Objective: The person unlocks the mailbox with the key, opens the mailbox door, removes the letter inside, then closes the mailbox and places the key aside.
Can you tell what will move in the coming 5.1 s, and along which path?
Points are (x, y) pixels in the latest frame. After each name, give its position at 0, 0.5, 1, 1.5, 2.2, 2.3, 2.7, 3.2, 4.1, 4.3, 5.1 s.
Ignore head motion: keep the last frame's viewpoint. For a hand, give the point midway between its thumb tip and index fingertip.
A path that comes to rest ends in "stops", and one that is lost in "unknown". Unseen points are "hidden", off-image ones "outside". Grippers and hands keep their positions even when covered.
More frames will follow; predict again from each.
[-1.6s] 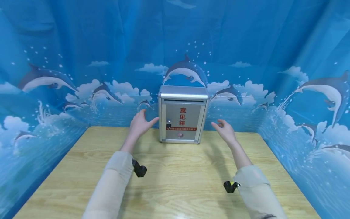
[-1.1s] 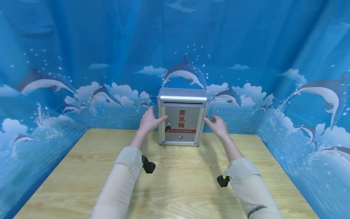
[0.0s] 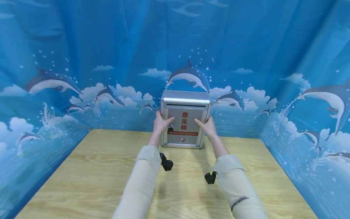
silver metal mailbox: (184, 121) (184, 121) (183, 121) (184, 119) (184, 122) (184, 123) (186, 127) (187, 131) (187, 134) stops
small black-headed key: (171, 130) (170, 129) (169, 129) (169, 127) (169, 132) (168, 133) (169, 138) (171, 141) (171, 145) stops
left hand: (166, 113) (166, 113) (167, 113) (167, 111) (165, 114) (165, 115) (166, 119) (167, 123) (167, 126) (166, 127) (163, 126)
right hand: (201, 117) (200, 117) (200, 119) (201, 117) (202, 120) (202, 121) (204, 125) unknown

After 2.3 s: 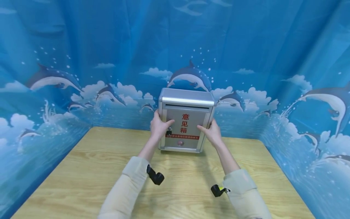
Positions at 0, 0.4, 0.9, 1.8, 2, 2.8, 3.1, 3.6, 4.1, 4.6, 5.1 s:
silver metal mailbox: (185, 122) (186, 127) (188, 130) stops
small black-headed key: (168, 132) (170, 137) (171, 141) (171, 144) stops
left hand: (166, 114) (167, 118) (168, 122) (168, 126) (167, 126) (164, 125) (162, 121) (159, 108) (173, 108) (175, 111) (175, 111)

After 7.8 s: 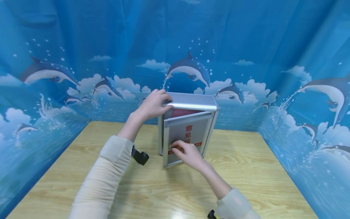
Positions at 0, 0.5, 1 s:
small black-headed key: (174, 147) (182, 158) (193, 166)
right hand: (171, 148) (181, 158) (192, 165)

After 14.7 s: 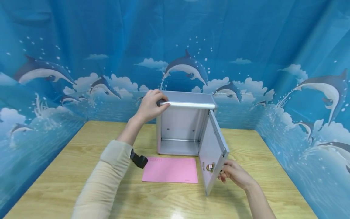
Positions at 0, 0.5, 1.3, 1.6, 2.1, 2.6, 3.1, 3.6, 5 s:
small black-headed key: (221, 172) (210, 170) (197, 166) (191, 164) (181, 158) (177, 153) (173, 148) (171, 144) (168, 136)
right hand: (218, 169) (208, 169) (197, 166) (191, 165) (181, 159) (175, 153) (171, 149) (169, 145) (167, 138)

